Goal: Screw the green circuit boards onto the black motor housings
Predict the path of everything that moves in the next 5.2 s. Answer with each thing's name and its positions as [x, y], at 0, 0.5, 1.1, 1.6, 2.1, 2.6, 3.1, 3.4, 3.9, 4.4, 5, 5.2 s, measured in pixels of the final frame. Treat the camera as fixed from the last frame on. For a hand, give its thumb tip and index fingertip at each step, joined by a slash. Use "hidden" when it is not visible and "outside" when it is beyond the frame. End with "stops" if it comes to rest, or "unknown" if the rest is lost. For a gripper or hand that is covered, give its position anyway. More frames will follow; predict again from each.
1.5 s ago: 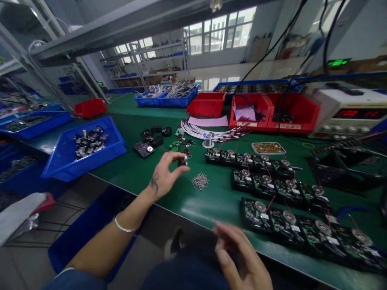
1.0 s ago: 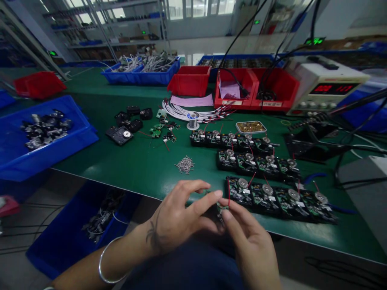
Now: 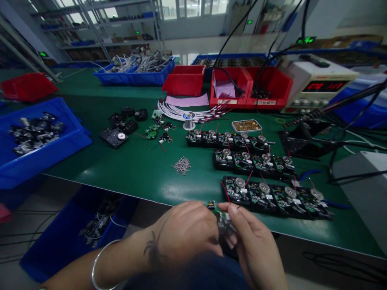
green circuit board with wires: [223, 222] [214, 218] [215, 226] [215, 229] [214, 222] [216, 229] [215, 228] [217, 226] [212, 222] [216, 225] stops
left hand: [232, 258]/[216, 237] [177, 172]/[177, 175] [218, 215]/[217, 215] [204, 215]/[213, 210] [171, 165]/[170, 167] [211, 224]/[217, 227] [208, 224]/[214, 230] [197, 207]/[206, 204] [168, 160]/[167, 162] [206, 223]/[209, 223] [181, 172]/[180, 172] [183, 172]/[182, 175]
right hand: [226, 204]/[214, 206] [222, 202]/[212, 205] [222, 204]/[217, 211] [219, 205]/[214, 212] [220, 205]/[216, 210] [220, 204]/[215, 211] [219, 205]/[215, 211] [222, 204]/[216, 212] [219, 203]/[215, 210] [223, 205]/[219, 215] stops

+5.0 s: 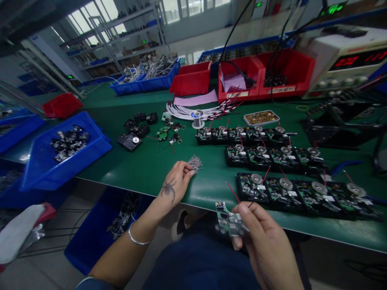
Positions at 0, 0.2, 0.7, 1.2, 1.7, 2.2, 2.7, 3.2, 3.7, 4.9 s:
green circuit board with wires: [230, 221] [233, 220] [236, 220] [240, 221] [238, 222] [232, 220] [232, 230] [234, 227] [222, 231] [188, 164]
black motor housing: [129, 141] [129, 141] [129, 141] [129, 141] [129, 141] [129, 141] [147, 153] [209, 194] [208, 192] [189, 162]
left hand: [193, 171]/[191, 171] [195, 171]/[194, 174] [216, 205]/[219, 204] [225, 211]/[226, 212] [226, 220]/[230, 220] [180, 169]/[176, 160] [154, 158]/[144, 152] [212, 215]/[207, 196] [219, 241]/[217, 225] [193, 173]/[183, 162]
right hand: [237, 200]/[233, 210] [239, 201]/[235, 211] [246, 201]/[241, 211] [250, 201]/[243, 212] [247, 202]/[240, 211] [240, 203]/[231, 209] [243, 209]/[234, 215] [242, 213]/[241, 215] [248, 215]/[241, 223] [222, 231]/[216, 211]

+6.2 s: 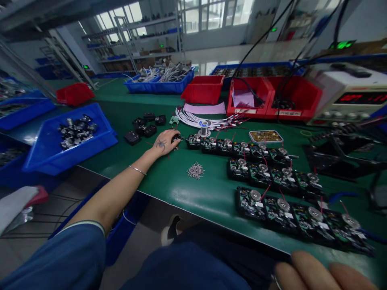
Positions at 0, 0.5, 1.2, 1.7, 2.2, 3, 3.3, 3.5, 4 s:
green circuit board with wires: [174, 121] [175, 115] [231, 216] [236, 235] [227, 222] [221, 225] [221, 229] [220, 230] [220, 239]
left hand: [179, 142]/[180, 135] [178, 119]/[174, 114] [219, 225]/[220, 227] [237, 246]/[242, 225] [200, 193]/[196, 187] [185, 175]/[192, 173] [184, 185]/[190, 181] [185, 189]/[190, 187] [221, 223]/[226, 223]

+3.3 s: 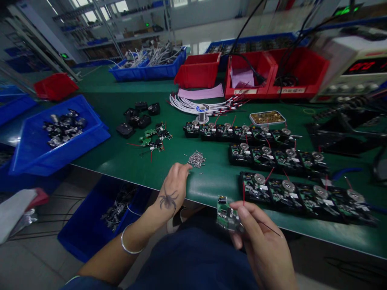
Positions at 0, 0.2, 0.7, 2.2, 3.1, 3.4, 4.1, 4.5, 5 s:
green circuit board with wires: [229, 216] [228, 217] [229, 226] [233, 226] [230, 219] [232, 220] [248, 225] [247, 225] [239, 221]
left hand: [186, 174]/[191, 170] [187, 178]/[192, 176] [229, 210]/[233, 209] [224, 218]/[230, 221] [209, 180]/[210, 179] [204, 162]/[202, 166] [241, 221]/[244, 221] [234, 219]/[240, 221] [196, 167]/[195, 167]
right hand: [238, 204]/[227, 207] [239, 204]/[228, 209] [238, 204]/[227, 211] [239, 203]/[228, 214] [239, 200]/[228, 211] [243, 203]/[230, 213] [255, 206]/[242, 214] stops

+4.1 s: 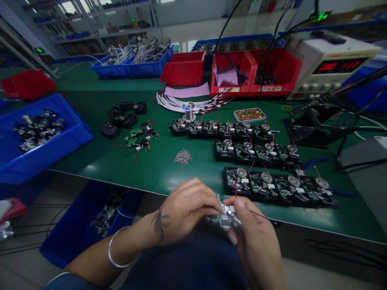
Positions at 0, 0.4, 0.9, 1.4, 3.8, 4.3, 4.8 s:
green circuit board with wires: [227, 216] [227, 216] [220, 213] [227, 212] hidden [221, 216] [215, 214]
black motor housing: [109, 130] [109, 130] [109, 130] [109, 130] hidden [106, 133] [133, 154]
left hand: [220, 212]/[223, 213] [213, 211]/[220, 213] [183, 164]/[182, 165] [186, 168]/[191, 163] unknown

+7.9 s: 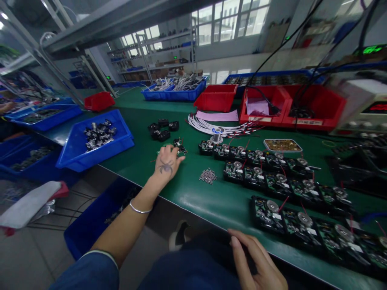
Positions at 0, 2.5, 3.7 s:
green circuit board with wires: [172, 151] [265, 249] [229, 233]
left hand: [189, 159]/[184, 153] [243, 261]/[242, 252] [226, 226]/[227, 225]

